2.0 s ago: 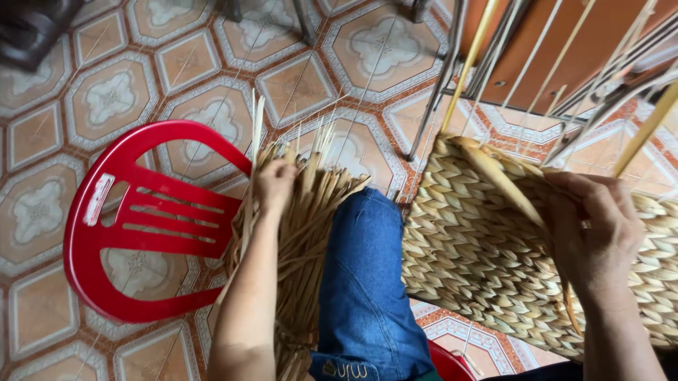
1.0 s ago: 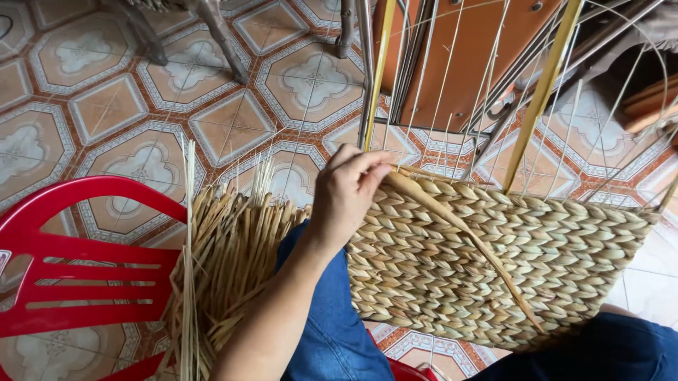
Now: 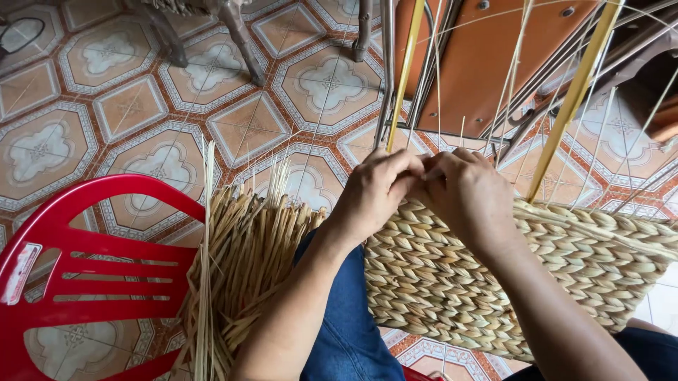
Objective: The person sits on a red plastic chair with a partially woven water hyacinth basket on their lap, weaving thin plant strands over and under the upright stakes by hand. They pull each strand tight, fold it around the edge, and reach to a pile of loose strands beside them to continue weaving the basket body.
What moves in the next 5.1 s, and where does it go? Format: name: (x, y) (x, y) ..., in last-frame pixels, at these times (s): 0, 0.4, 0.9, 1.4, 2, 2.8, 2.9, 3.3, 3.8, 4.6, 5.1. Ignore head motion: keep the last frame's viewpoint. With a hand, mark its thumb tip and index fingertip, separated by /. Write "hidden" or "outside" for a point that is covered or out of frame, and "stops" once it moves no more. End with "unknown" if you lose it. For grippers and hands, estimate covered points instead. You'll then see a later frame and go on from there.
woven water hyacinth basket panel on yellow frame: (509, 265) (505, 269) (511, 273) (510, 273) (511, 278) (517, 283) (512, 281) (516, 283) (512, 278) (509, 273) (516, 280)
orange-tan water hyacinth strand: (459, 213) (457, 216) (490, 189) (530, 157) (572, 215) (559, 238) (453, 194) (463, 194) (549, 331) (452, 219) (552, 174)
pale water hyacinth strand: (583, 228) (601, 277) (608, 292) (602, 296) (502, 262) (607, 317) (613, 298) (583, 173) (596, 234) (562, 235) (554, 247)
left hand: (417, 179)/(418, 168) (428, 173)/(427, 163) (438, 180)/(433, 176) (425, 175)/(422, 169) (440, 179)/(442, 176) (443, 169)/(436, 162) (443, 174)/(438, 167) (449, 184)/(446, 175) (457, 180)/(459, 181) (453, 172)/(449, 162) (459, 185)/(458, 178)
right hand: (418, 182)/(437, 176) (465, 230)/(471, 216) (461, 187)/(472, 191) (461, 210)/(458, 187) (492, 197)/(477, 183) (463, 223)/(479, 209) (469, 214)/(481, 207) (479, 198)/(481, 180) (481, 205)/(482, 190) (475, 251)/(484, 240) (493, 185)/(493, 175)

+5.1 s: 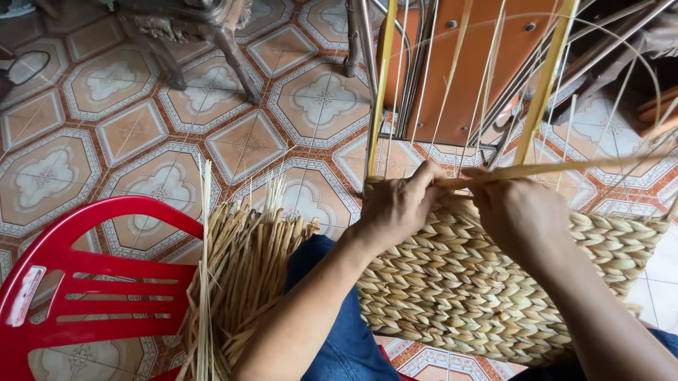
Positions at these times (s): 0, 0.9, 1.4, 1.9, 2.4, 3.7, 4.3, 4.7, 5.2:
orange-tan water hyacinth strand: (524, 170) (511, 195) (498, 208) (536, 204) (482, 229) (469, 230) (479, 190) (509, 199) (500, 208)
pale water hyacinth strand: (530, 239) (515, 261) (503, 246) (526, 182) (577, 214) (557, 238) (615, 277) (507, 242) (531, 257)
left hand: (439, 185)/(438, 179) (463, 197)/(471, 183) (440, 180)/(439, 164) (461, 193)/(457, 189) (459, 186)/(461, 179) (476, 183)/(470, 180) (471, 192)/(469, 187) (486, 192)/(487, 193) (475, 177)/(473, 170)
right hand: (472, 184)/(471, 174) (518, 213)/(528, 191) (508, 227)/(523, 212) (493, 214)/(495, 196) (520, 198)/(516, 197) (493, 259)/(500, 245) (497, 192)/(496, 186) (515, 211)/(513, 197) (514, 219)/(547, 227)

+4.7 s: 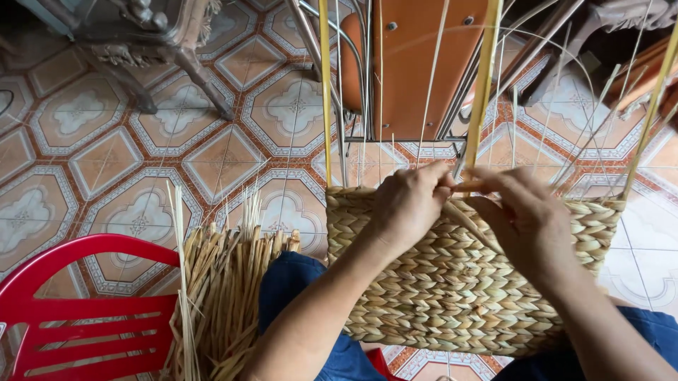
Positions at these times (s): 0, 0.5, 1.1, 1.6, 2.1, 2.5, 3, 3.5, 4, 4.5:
orange-tan water hyacinth strand: (471, 187) (469, 197) (470, 213) (486, 249) (512, 244) (522, 251) (540, 255) (530, 214) (531, 198) (563, 257)
pale water hyacinth strand: (477, 231) (501, 243) (502, 221) (467, 98) (477, 105) (494, 113) (571, 223) (660, 267) (504, 228) (537, 263)
left hand: (446, 184)/(447, 186) (430, 172)/(427, 165) (452, 184)/(447, 173) (457, 205)/(450, 204) (464, 178)/(462, 182) (462, 188)/(463, 192) (459, 215)/(480, 189) (482, 199)/(483, 197) (495, 193)/(505, 186) (335, 187)/(329, 167)
right hand: (473, 202)/(470, 187) (479, 207)/(514, 211) (496, 238)/(499, 223) (451, 194)/(445, 156) (494, 168)/(483, 148) (511, 182)/(489, 179) (662, 252)/(648, 252) (516, 212)/(510, 185) (526, 215)/(531, 193) (616, 225)/(612, 218)

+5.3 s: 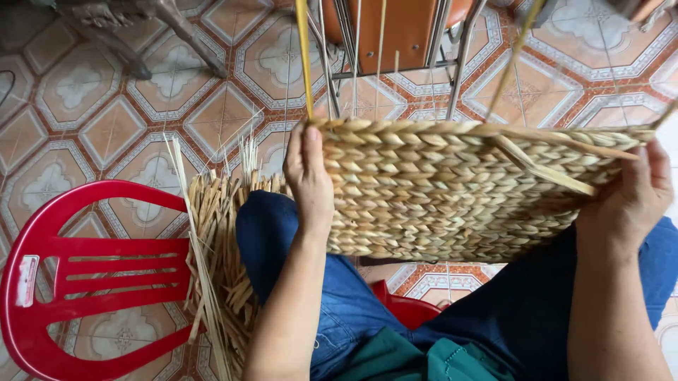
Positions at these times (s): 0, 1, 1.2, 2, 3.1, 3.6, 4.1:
woven water hyacinth basket panel on yellow frame: (466, 190) (451, 204) (451, 197) (436, 179) (437, 188) stops
left hand: (307, 131)/(320, 114) (315, 150)/(325, 135) (316, 146)/(325, 134) (314, 135)/(325, 125) (321, 137)/(330, 129) stops
right hand: (634, 147)/(633, 138) (611, 155)/(606, 148) (608, 152)/(603, 146) (423, 294)/(418, 254) (595, 196)/(592, 186) (571, 146)/(567, 136) (564, 138)/(557, 129)

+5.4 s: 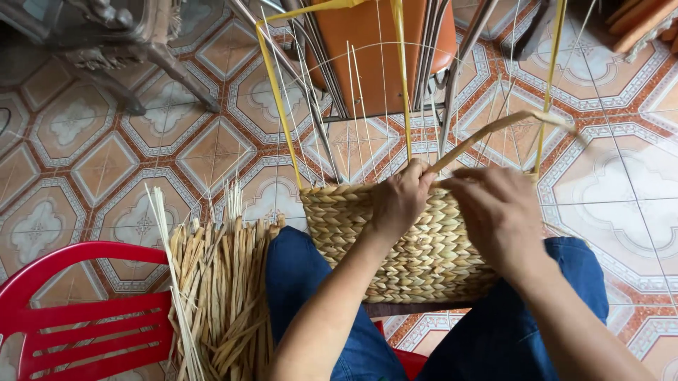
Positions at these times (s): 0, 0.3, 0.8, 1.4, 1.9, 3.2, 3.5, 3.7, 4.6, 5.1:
woven water hyacinth basket panel on yellow frame: (415, 235) (417, 233) (413, 235) (415, 235) (415, 241) (421, 242) (411, 243) (414, 242) (428, 230) (430, 226)
orange-tan water hyacinth strand: (447, 183) (454, 191) (466, 213) (453, 199) (466, 182) hidden hidden hidden hidden hidden
pale water hyacinth strand: (503, 122) (502, 174) (477, 175) (512, 197) hidden (477, 199) (477, 199) (477, 199) (477, 199) (503, 208)
long tan water hyacinth strand: hidden hidden hidden hidden hidden hidden hidden (231, 245) (373, 262) (474, 240)
left hand: (433, 175)/(427, 178) (429, 175)/(431, 171) (440, 181)/(443, 175) (436, 175)/(431, 160) (446, 180)/(443, 177) (299, 236)/(300, 224) (232, 256)/(230, 253) (245, 251)/(239, 253) (484, 236)/(494, 216) (468, 181)/(466, 167)
right hand: (459, 189)/(452, 176) (441, 160)/(444, 148) (480, 187)/(481, 162) (471, 220)/(479, 206) (469, 179)/(468, 156) (504, 192)/(511, 194) (493, 192)/(502, 195) (499, 193)/(503, 196) (535, 230)/(524, 213) (626, 220)/(618, 209)

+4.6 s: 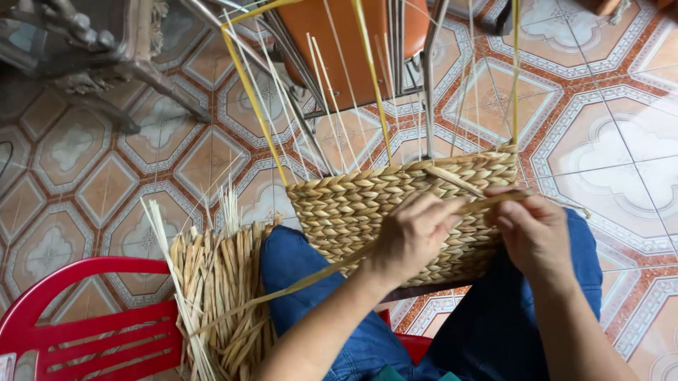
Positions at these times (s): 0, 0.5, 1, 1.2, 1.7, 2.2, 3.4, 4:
pale water hyacinth strand: (458, 182) (484, 190) (464, 184) (463, 186) (452, 179) hidden (485, 189) (465, 170)
long tan water hyacinth strand: (355, 257) (452, 225) (560, 188) (447, 158) (542, 191) (466, 155) (474, 154) (469, 159)
left hand: (457, 220)/(464, 200) (444, 167)/(439, 153) (435, 170)/(432, 167) (434, 174)/(432, 171) (436, 152)/(429, 150) (453, 159)/(450, 154) (450, 150)/(450, 149) (453, 155)/(455, 148)
right hand: (511, 209)/(501, 193) (597, 190)/(590, 180) (459, 160)/(461, 154) (452, 161)/(454, 153) (455, 165)/(464, 159) (475, 151)/(477, 143) (493, 156)/(510, 156) (481, 172)/(486, 162)

